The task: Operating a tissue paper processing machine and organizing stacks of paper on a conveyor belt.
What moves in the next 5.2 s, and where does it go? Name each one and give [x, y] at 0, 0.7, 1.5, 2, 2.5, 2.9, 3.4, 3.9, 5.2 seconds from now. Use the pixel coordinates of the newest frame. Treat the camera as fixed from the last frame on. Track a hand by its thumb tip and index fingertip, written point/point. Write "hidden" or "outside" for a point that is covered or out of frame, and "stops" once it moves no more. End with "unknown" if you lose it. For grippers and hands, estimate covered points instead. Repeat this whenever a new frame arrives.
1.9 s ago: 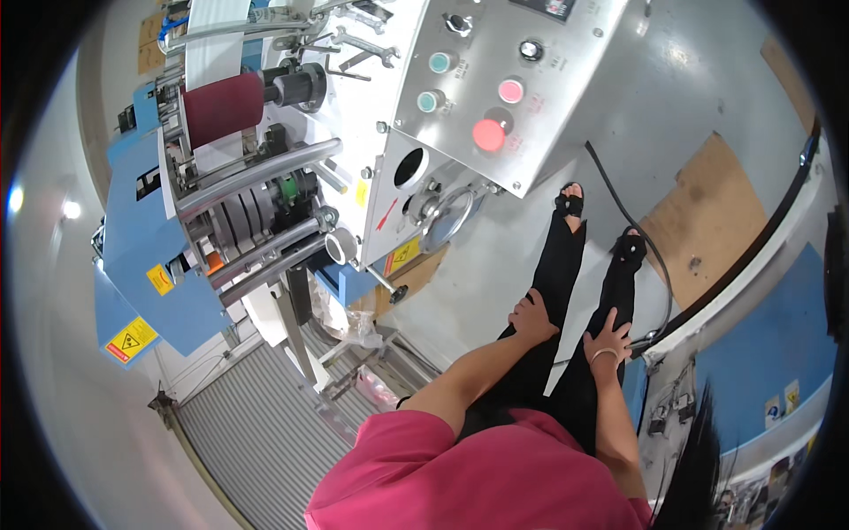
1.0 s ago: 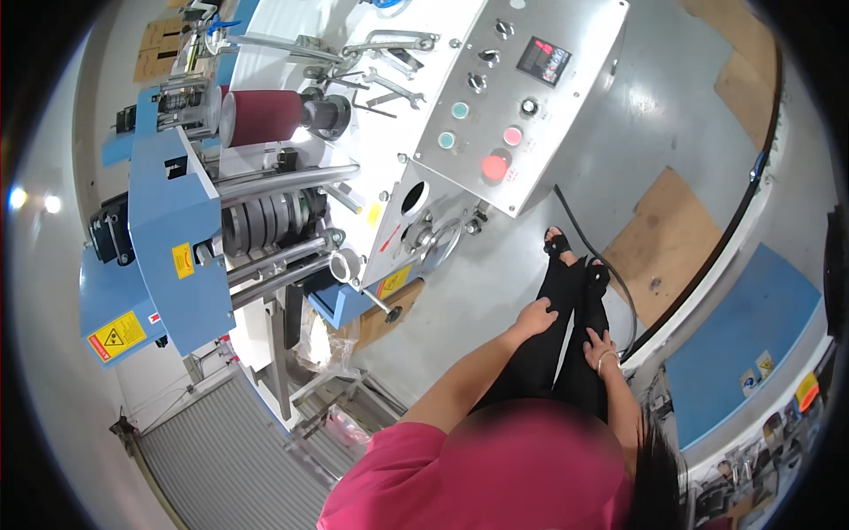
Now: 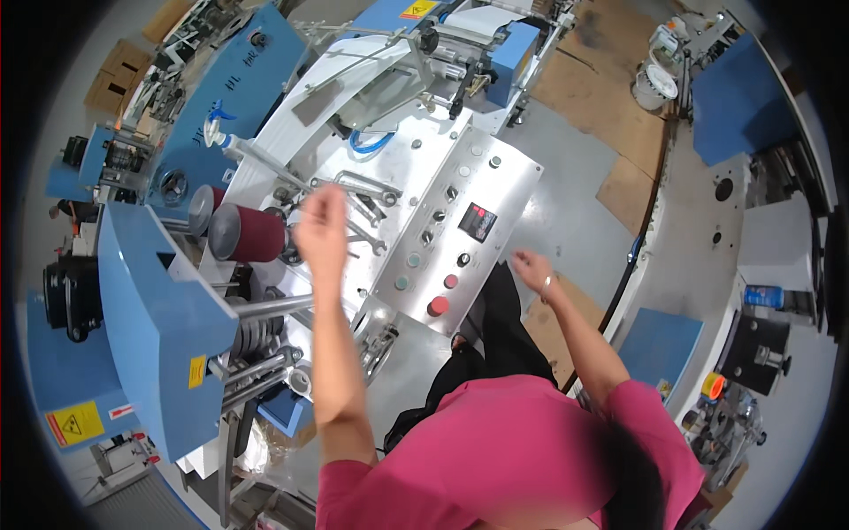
black adjustment knob: [456, 107] [456, 107] [456, 107] [460, 118] [475, 97] [475, 102] stops
left hand: [338, 196]/[337, 190] [301, 79]/[296, 75] [297, 86]/[294, 89] [423, 151]/[416, 143] [509, 386]/[504, 393] [505, 384]/[504, 401] [506, 381]/[506, 398] [507, 382]/[508, 398] [499, 381]/[498, 398]
right hand: [511, 263]/[511, 259] [503, 209]/[516, 218] [504, 196]/[519, 204] [454, 126]/[464, 108] [459, 100]/[476, 91] [460, 89]/[474, 94] [454, 92]/[467, 92] [462, 79]/[469, 100] [458, 82]/[466, 96]

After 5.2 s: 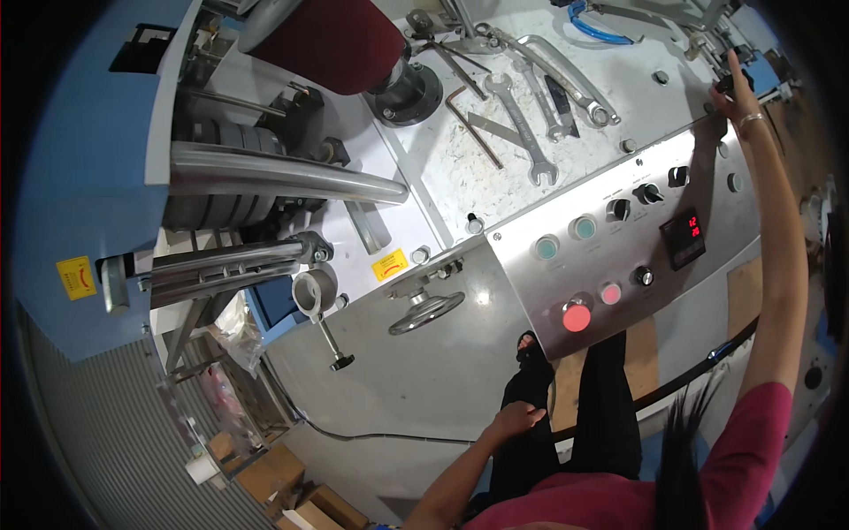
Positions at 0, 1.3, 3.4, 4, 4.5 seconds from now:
black adjustment knob: [727, 87] [681, 134] [693, 119] hidden hidden
left hand: [548, 409]/[532, 424] outside outside [418, 454]/[422, 445] [384, 485]/[396, 479]
right hand: [726, 53]/[718, 74] [701, 90]/[693, 106] [721, 99]/[702, 118] [502, 340]/[516, 335] [518, 332]/[529, 325]

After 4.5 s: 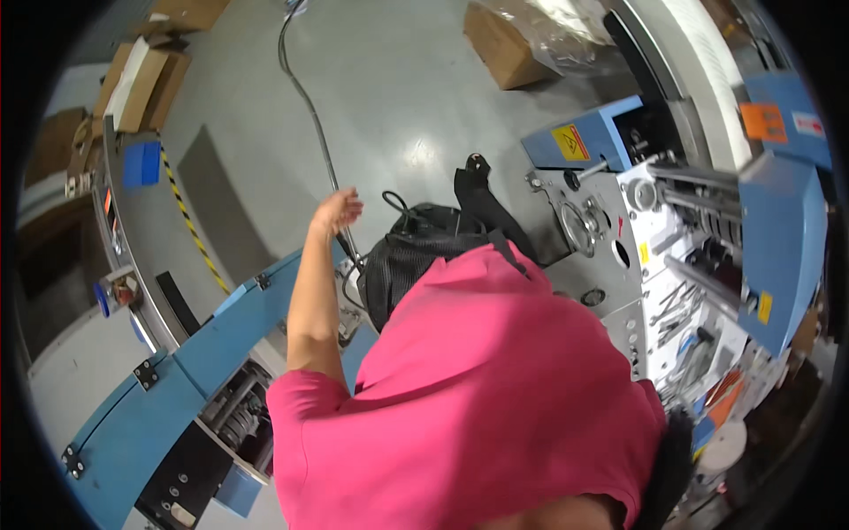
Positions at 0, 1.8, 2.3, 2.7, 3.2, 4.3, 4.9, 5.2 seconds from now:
left hand: [354, 187]/[359, 194] outside outside outside outside outside outside outside
right hand: [532, 274]/[533, 279] outside [380, 13]/[375, 26] [370, 58]/[375, 59] [505, 85]/[508, 89] outside outside outside

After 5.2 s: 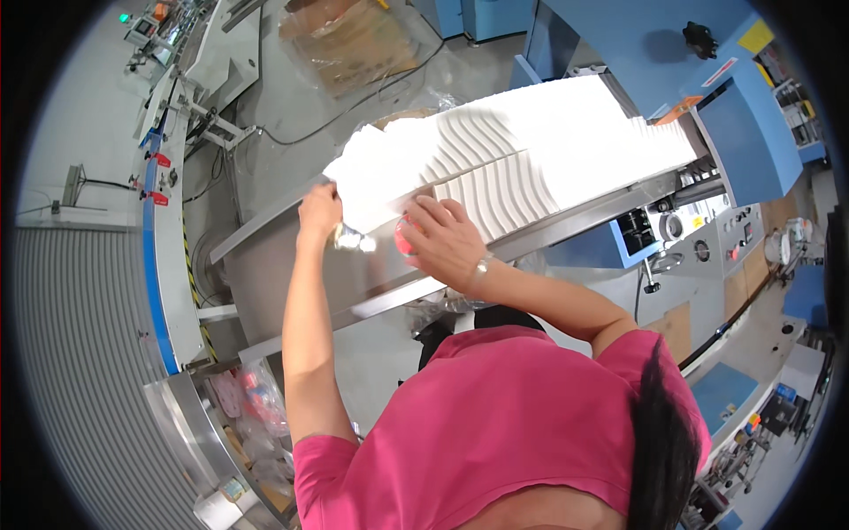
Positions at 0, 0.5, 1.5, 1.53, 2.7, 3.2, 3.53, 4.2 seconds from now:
clear jar with pale contents: [341, 228] [358, 261] [358, 261] [358, 261] [358, 261] [358, 261] [358, 261] [465, 108]
long stack of folded tissues: [464, 143] [456, 149] [463, 148] [463, 147] [355, 182] [311, 220] [319, 209] [338, 202]
left hand: [340, 196]/[334, 197] [326, 173]/[349, 176] [357, 168]/[351, 171] [357, 168]/[351, 171] [285, 204]/[298, 203] [244, 235]/[254, 232] [256, 235]/[258, 224] [247, 245]/[248, 235]
right hand: [415, 259]/[411, 228] [563, 107]/[560, 102] [575, 90]/[578, 90] [575, 92]/[576, 92] [438, 126]/[460, 118] [375, 167]/[404, 159] [359, 207]/[390, 182] [449, 140]/[483, 79]

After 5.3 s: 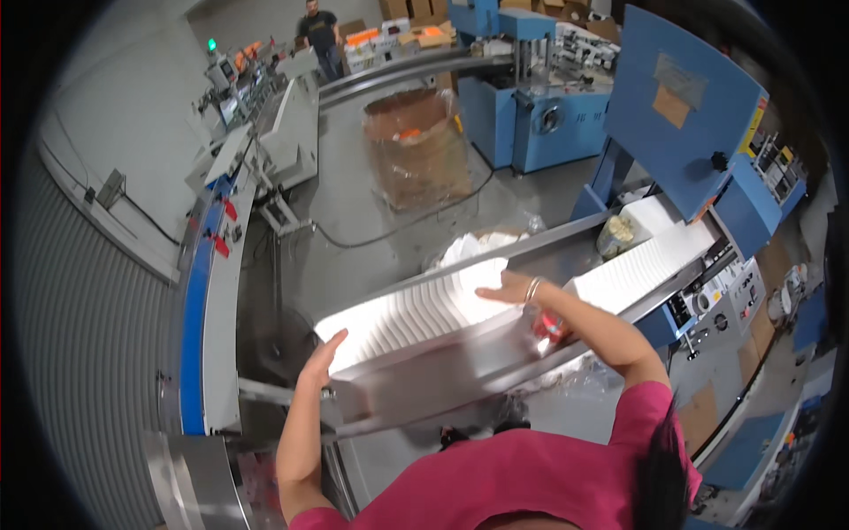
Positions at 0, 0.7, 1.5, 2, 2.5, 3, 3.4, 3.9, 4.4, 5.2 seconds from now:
long stack of folded tissues: [418, 315] [416, 337] [226, 456] [226, 509] [214, 506] [206, 498] [197, 493] [195, 495] [194, 495] [197, 504]
small white tissue bundle: hidden hidden hidden hidden hidden hidden [175, 435] [190, 393] [173, 337] [173, 337]
small white tissue bundle: hidden hidden hidden hidden hidden hidden hidden hidden [134, 418] [134, 316]
left hand: [344, 334]/[339, 335] [364, 352]/[362, 343] [223, 501]/[223, 496] outside [230, 481]/[225, 477] [201, 444]/[186, 454] [207, 453]/[196, 448] [206, 456]/[194, 456] [207, 456]/[194, 456] [208, 465]/[197, 472]
right hand: [477, 295]/[501, 281] [482, 309]/[491, 306] [232, 404]/[233, 387] [213, 466]/[217, 458] [203, 453]/[216, 449] [213, 443]/[212, 442] [206, 436]/[196, 440] [193, 382]/[202, 376] [210, 442]/[202, 444] [205, 437]/[206, 432]

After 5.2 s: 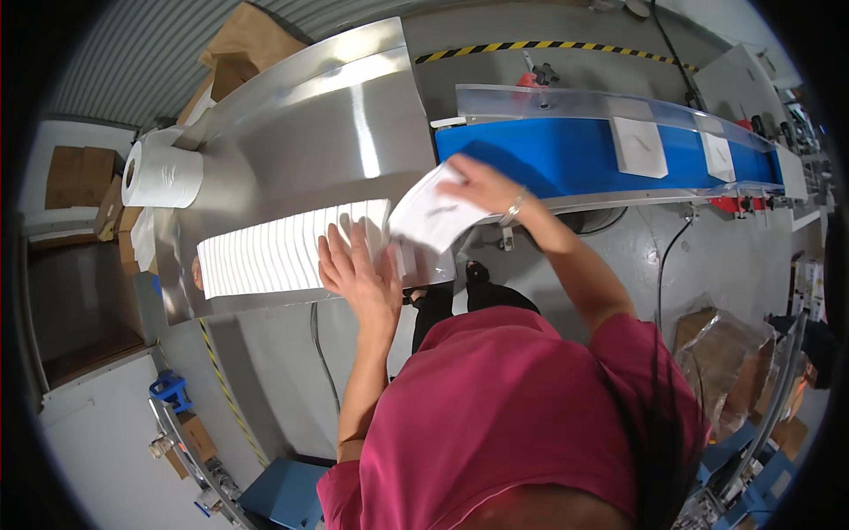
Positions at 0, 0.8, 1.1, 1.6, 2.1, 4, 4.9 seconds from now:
long stack of folded tissues: [295, 249] [296, 249] [292, 252] [287, 253] [282, 250] [271, 252] [267, 253]
small white tissue bundle: [436, 209] [643, 149] [643, 149] [643, 149] [643, 149] hidden hidden
small white tissue bundle: hidden [459, 186] [566, 145] [566, 145] [566, 145] hidden hidden
small white tissue bundle: hidden hidden hidden [483, 164] [610, 149] [610, 149] hidden
small white tissue bundle: hidden hidden hidden hidden [327, 256] [667, 167] [667, 167]
small white tissue bundle: hidden hidden hidden hidden hidden [514, 153] [650, 150]
left hand: [388, 249]/[361, 227] [369, 255]/[353, 235] [370, 257]/[364, 237] [361, 255]/[347, 233] [367, 256]/[355, 233] [332, 255]/[323, 236] [322, 252]/[318, 235]
right hand: [438, 192]/[446, 182] [466, 158]/[477, 162] [496, 154]/[504, 121] [499, 141]/[514, 146] [395, 231]/[381, 204] [522, 139]/[542, 127] [493, 146]/[507, 117]

